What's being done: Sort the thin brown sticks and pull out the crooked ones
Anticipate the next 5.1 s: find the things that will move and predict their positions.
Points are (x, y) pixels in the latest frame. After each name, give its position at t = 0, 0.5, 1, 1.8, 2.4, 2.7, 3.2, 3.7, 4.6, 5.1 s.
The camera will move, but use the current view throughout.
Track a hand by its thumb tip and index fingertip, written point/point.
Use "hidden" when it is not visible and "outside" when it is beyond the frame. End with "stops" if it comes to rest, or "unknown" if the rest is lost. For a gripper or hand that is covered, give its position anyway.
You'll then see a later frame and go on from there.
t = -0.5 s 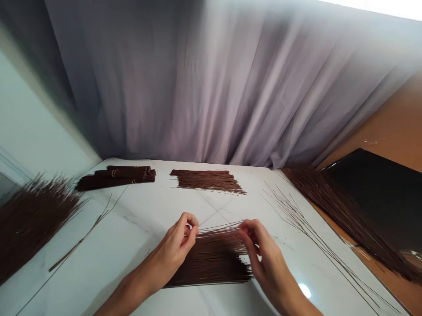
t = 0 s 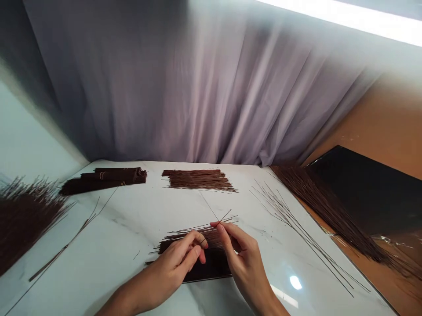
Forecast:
thin brown stick: (214, 214) (201, 211) (193, 210) (185, 209) (196, 221) (188, 214) (192, 217) (185, 212) (180, 229) (190, 228)
thin brown stick: (210, 233) (208, 219) (199, 214) (203, 224) (214, 249) (206, 230) (210, 229) (208, 245) (215, 248) (208, 238)
left hand: (203, 244)/(205, 254) (210, 221)/(209, 233) (202, 215)/(200, 223) (203, 226)/(201, 239) (213, 245)/(209, 259) (202, 231)/(196, 246) (204, 236)/(199, 252) (203, 231)/(201, 244) (202, 251)/(195, 258) (204, 248)/(200, 255)
right hand: (219, 228)/(209, 226) (222, 235)/(211, 220) (219, 241)/(207, 224) (218, 235)/(213, 243) (224, 243)/(224, 257) (230, 240)/(220, 251) (224, 231)/(218, 244) (224, 249)/(221, 258) (239, 230)/(240, 235) (194, 231)/(188, 223)

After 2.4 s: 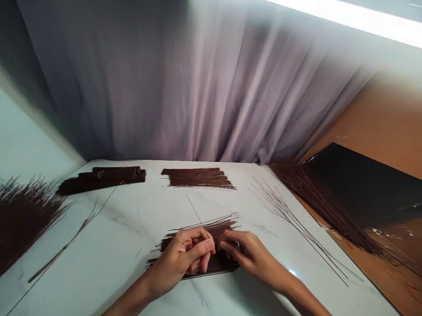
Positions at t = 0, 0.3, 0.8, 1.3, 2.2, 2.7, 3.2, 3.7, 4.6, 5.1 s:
thin brown stick: (199, 218) (190, 212) (194, 215) (186, 211) (183, 226) (193, 226) (203, 225) (209, 216) hidden hidden
thin brown stick: (216, 245) (208, 227) (211, 226) (209, 241) (217, 244) (209, 235) (203, 227) (219, 223) hidden hidden
left hand: (215, 241)/(211, 255) (204, 228)/(198, 243) (206, 233)/(202, 248) (205, 228)/(203, 240) (205, 248)/(197, 255) (207, 245)/(202, 251) (202, 232)/(194, 241) (204, 232)/(197, 243) (214, 292)/(207, 288) (211, 270)/(211, 271)
right hand: (225, 239)/(226, 252) (231, 236)/(222, 247) (226, 228)/(220, 240) (226, 245)/(223, 254) (240, 227)/(241, 231) (196, 228)/(190, 220) (216, 218)/(207, 221) (242, 219)/(236, 228) (286, 203)/(287, 203) unknown

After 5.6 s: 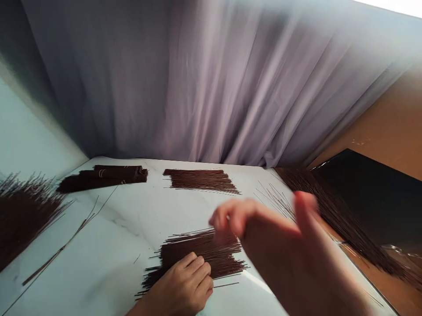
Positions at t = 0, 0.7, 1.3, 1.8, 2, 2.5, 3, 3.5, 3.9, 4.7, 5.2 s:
thin brown stick: hidden (200, 190) (214, 202) (180, 212) (181, 214) (181, 214) (181, 214) (181, 215) (195, 233) (176, 216) (181, 221)
thin brown stick: hidden hidden (194, 232) (190, 223) (187, 221) (190, 222) (192, 224) (195, 229) (216, 253) (197, 232) (205, 234)
left hand: (212, 283)/(207, 292) (210, 278)/(206, 289) (195, 228)/(194, 230) (194, 220)/(197, 232) (191, 217)/(193, 228) (192, 220)/(196, 233) (195, 221)/(198, 232) (199, 226)/(201, 238) (217, 267)/(208, 298) (195, 233)/(195, 250) (200, 237)/(195, 256)
right hand: (215, 253)/(208, 232) (220, 193)/(222, 194) (233, 211)/(232, 217) (225, 243)/(217, 241) (228, 242)/(219, 238) (220, 244)/(214, 244) (219, 246)/(211, 244) (218, 247)/(210, 247) (222, 236)/(221, 248) (223, 259)/(216, 270) (225, 242)/(216, 256)

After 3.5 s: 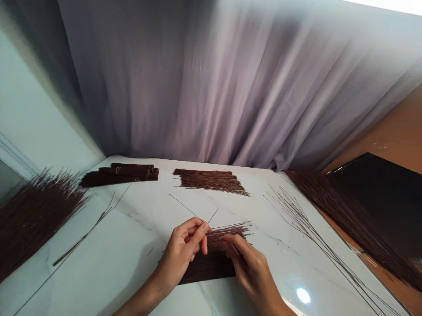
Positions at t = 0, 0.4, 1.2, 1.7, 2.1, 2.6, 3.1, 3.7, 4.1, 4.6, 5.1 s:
thin brown stick: (192, 212) (207, 229) (188, 213) (192, 218) (191, 220) (190, 226) (189, 218) (211, 229) (226, 220) (276, 252) hidden
thin brown stick: (206, 226) (228, 249) (208, 229) (216, 231) (220, 242) (225, 243) (219, 237) (212, 231) (235, 234) (275, 284) hidden
left hand: (210, 223)/(211, 235) (229, 263)/(220, 292) (206, 230)/(206, 247) (211, 234)/(206, 252) (210, 233)/(216, 252) (214, 240)/(208, 251) (219, 244)/(207, 258) (213, 238)/(210, 249) (214, 238)/(207, 242) (211, 250)/(213, 248) (206, 241)/(209, 248)
right hand: (228, 245)/(221, 245) (234, 233)/(233, 245) (234, 256)/(227, 267) (236, 239)/(227, 252) (243, 241)/(235, 245) (249, 228)/(244, 235) (214, 238)/(197, 224) (235, 228)/(224, 234) (230, 249)/(227, 263) (274, 211)/(270, 220) (298, 214)/(300, 208)

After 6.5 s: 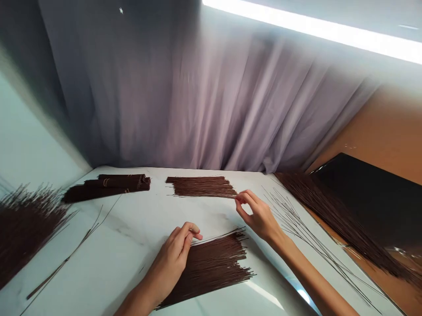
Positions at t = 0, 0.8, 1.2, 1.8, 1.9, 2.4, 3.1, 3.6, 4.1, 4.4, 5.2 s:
thin brown stick: (214, 197) (196, 223) (192, 225) (188, 224) (187, 224) (208, 241) (204, 238) (206, 242) (191, 233) (189, 232) (194, 237)
thin brown stick: hidden (199, 243) (197, 235) (199, 233) (199, 236) (226, 272) (217, 256) (217, 263) (216, 264) (214, 262) (219, 252)
left hand: (192, 233)/(200, 238) (204, 240)/(211, 251) (201, 230)/(205, 246) (203, 231)/(206, 245) (204, 232)/(207, 249) (228, 286)/outside (218, 264)/(212, 293) (224, 279)/(215, 311) (208, 250)/(208, 288) (207, 245)/(210, 263) (208, 255)/(204, 267)
right hand: (239, 202)/(236, 203) (237, 252)/(234, 249) (228, 255)/(225, 256) (225, 254)/(218, 251) (225, 254)/(218, 250) (226, 249)/(229, 263) (228, 243)/(228, 257) (225, 242)/(228, 259) (229, 258)/(231, 272) (228, 262)/(233, 277) (241, 242)/(239, 251)

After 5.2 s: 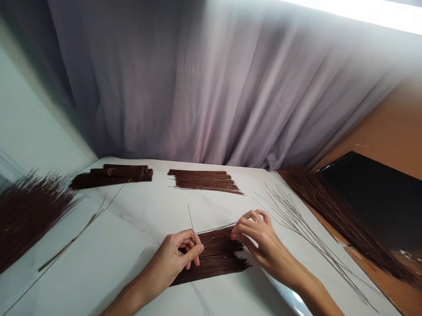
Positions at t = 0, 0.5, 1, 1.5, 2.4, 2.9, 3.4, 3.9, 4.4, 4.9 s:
thin brown stick: (193, 226) (201, 228) (210, 229) (222, 228) (279, 219) hidden hidden hidden hidden hidden
thin brown stick: (216, 241) (213, 236) (210, 231) (225, 229) (283, 228) hidden hidden hidden hidden hidden
thin brown stick: hidden hidden hidden hidden hidden hidden hidden (199, 187) (214, 184) (193, 218)
thin brown stick: hidden hidden hidden hidden hidden hidden hidden (211, 231) (201, 222) (206, 232)
left hand: (205, 243)/(200, 255) (210, 246)/(204, 254) (204, 239)/(199, 249) (206, 245)/(201, 256) (204, 235)/(199, 238) (199, 234)/(203, 240) (195, 230)/(198, 238) (192, 236)/(199, 243) (186, 231)/(196, 235) (204, 237)/(205, 235)
right hand: (238, 233)/(236, 242) (210, 232)/(202, 226) (232, 222)/(225, 211) (246, 220)/(248, 230) (280, 206)/(275, 207) (278, 205)/(279, 200) (214, 184)/(214, 185) (219, 180)/(216, 184) (236, 187)/(235, 187) (226, 236)/(221, 234)

